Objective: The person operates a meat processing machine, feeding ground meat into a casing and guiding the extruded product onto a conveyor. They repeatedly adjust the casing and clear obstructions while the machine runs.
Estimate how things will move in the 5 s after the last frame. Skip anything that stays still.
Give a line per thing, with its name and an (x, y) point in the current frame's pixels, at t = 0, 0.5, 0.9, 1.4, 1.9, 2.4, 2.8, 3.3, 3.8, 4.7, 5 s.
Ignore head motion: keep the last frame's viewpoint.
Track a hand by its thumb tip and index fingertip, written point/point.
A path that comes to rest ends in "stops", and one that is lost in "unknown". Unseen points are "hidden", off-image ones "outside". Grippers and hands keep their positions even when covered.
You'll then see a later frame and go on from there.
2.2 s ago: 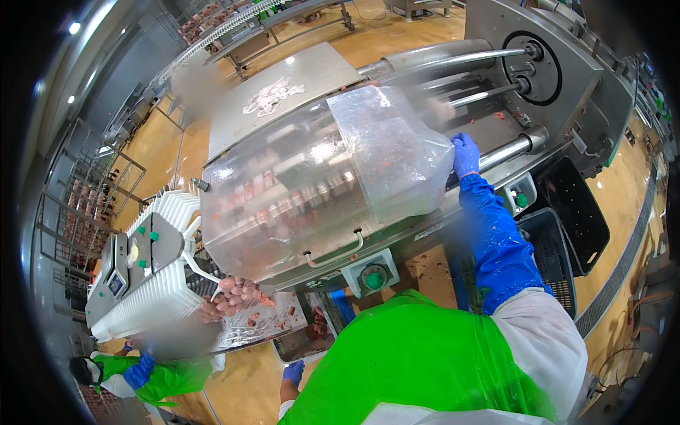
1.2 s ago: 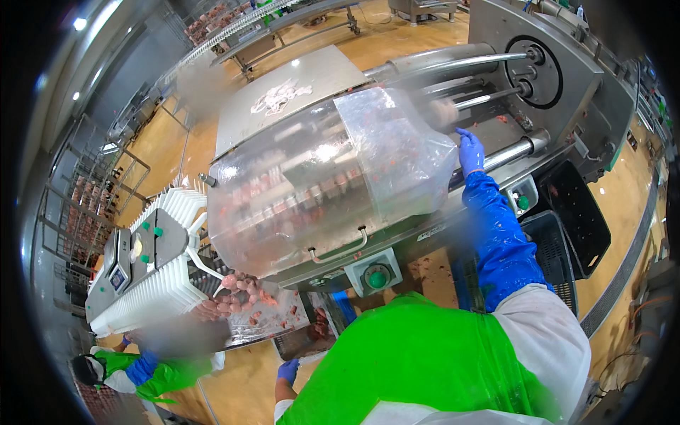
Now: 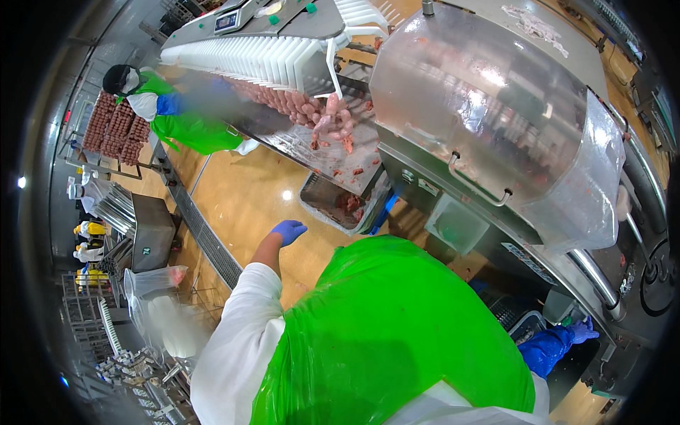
white sausage casing bunched on a tube: hidden hidden hidden hidden hidden (472, 324) (472, 324) (479, 337) (489, 377) (462, 281) (487, 247)
left hand: (306, 229)/(300, 225) (302, 230)/(296, 227) (308, 233)/(305, 231) (335, 205)/(335, 203) (345, 203)/(342, 205) (371, 229)/(366, 226) (437, 247)/(431, 238) (447, 269)/(447, 255) (462, 297)/(490, 281) (406, 237)/(404, 225) (391, 224)/(387, 207)
right hand: (598, 334)/(594, 316) (597, 328)/(591, 313) (572, 317)/(576, 312) (553, 318)/(551, 314) (490, 351)/(490, 349) (462, 365)/(462, 366) (474, 351)/(478, 351) (459, 364)/(467, 364) (445, 412)/(457, 417) (505, 340)/(529, 314) (580, 324)/(597, 290)

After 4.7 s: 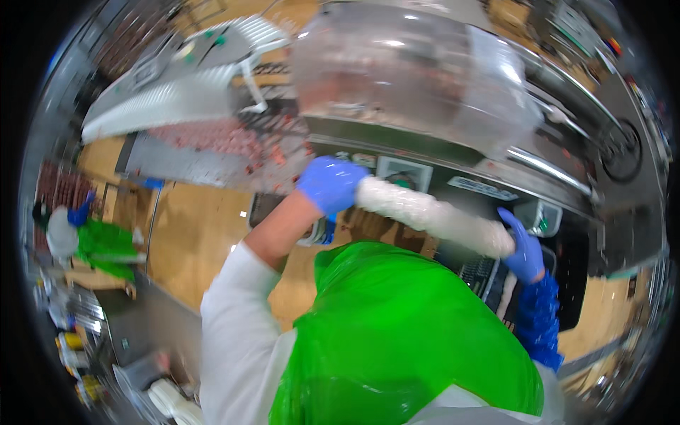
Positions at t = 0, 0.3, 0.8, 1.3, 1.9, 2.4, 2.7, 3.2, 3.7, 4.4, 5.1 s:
white sausage casing bunched on a tube: (433, 217) (440, 173) (432, 49) (438, 35) (442, 42) (442, 42) (426, 48) (428, 53) (439, 46) (441, 45) (420, 55)
left hand: (366, 193)/(360, 184) (349, 179)/(340, 166) (358, 47)/(349, 37) (372, 19)/(374, 8) (376, 20)/(380, 11) (375, 20)/(380, 11) (375, 18)/(380, 9) (373, 21)/(379, 12) (373, 22)/(378, 14) stops
right hand: (501, 245)/(507, 209) (554, 181)/(549, 153) (535, 61)/(528, 57) (528, 49)/(524, 51) (534, 57)/(528, 59) (533, 58)/(528, 62) (504, 47)/(508, 38) (545, 71)/(546, 53) (538, 74)/(540, 66) (569, 90)/(568, 79) (562, 86)/(564, 71)

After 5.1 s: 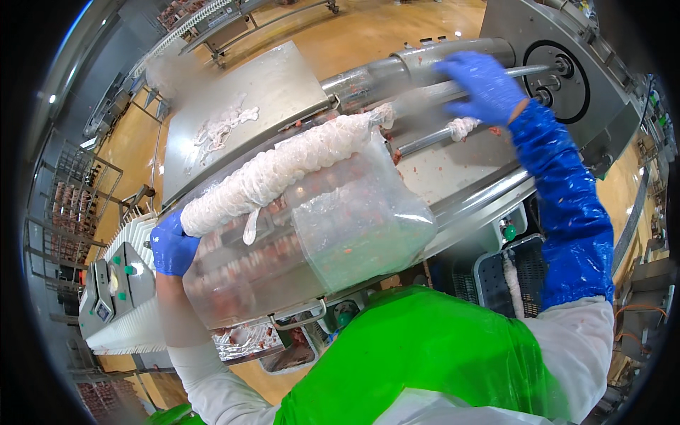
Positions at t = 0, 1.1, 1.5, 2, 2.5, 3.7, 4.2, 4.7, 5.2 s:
right hand: (450, 96)/(442, 71) (480, 81)/(483, 66) (437, 98)/(432, 87) (413, 105)/(406, 93) (379, 126)/(370, 111) (474, 88)/(471, 73) (488, 87)/(484, 65) (487, 84)/(486, 70) (483, 81)/(485, 69)

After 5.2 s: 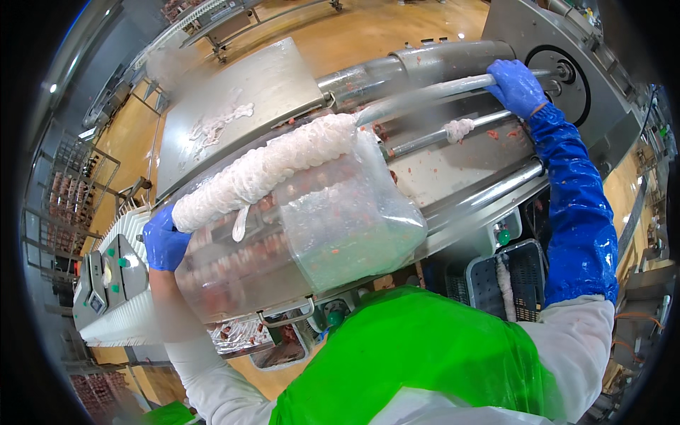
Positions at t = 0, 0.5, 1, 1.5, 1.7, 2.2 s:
right hand: (481, 84)/(484, 71) (457, 94)/(454, 77) (475, 88)/(481, 77) (492, 85)/(493, 66) (433, 107)/(420, 72) (406, 119)/(386, 73)

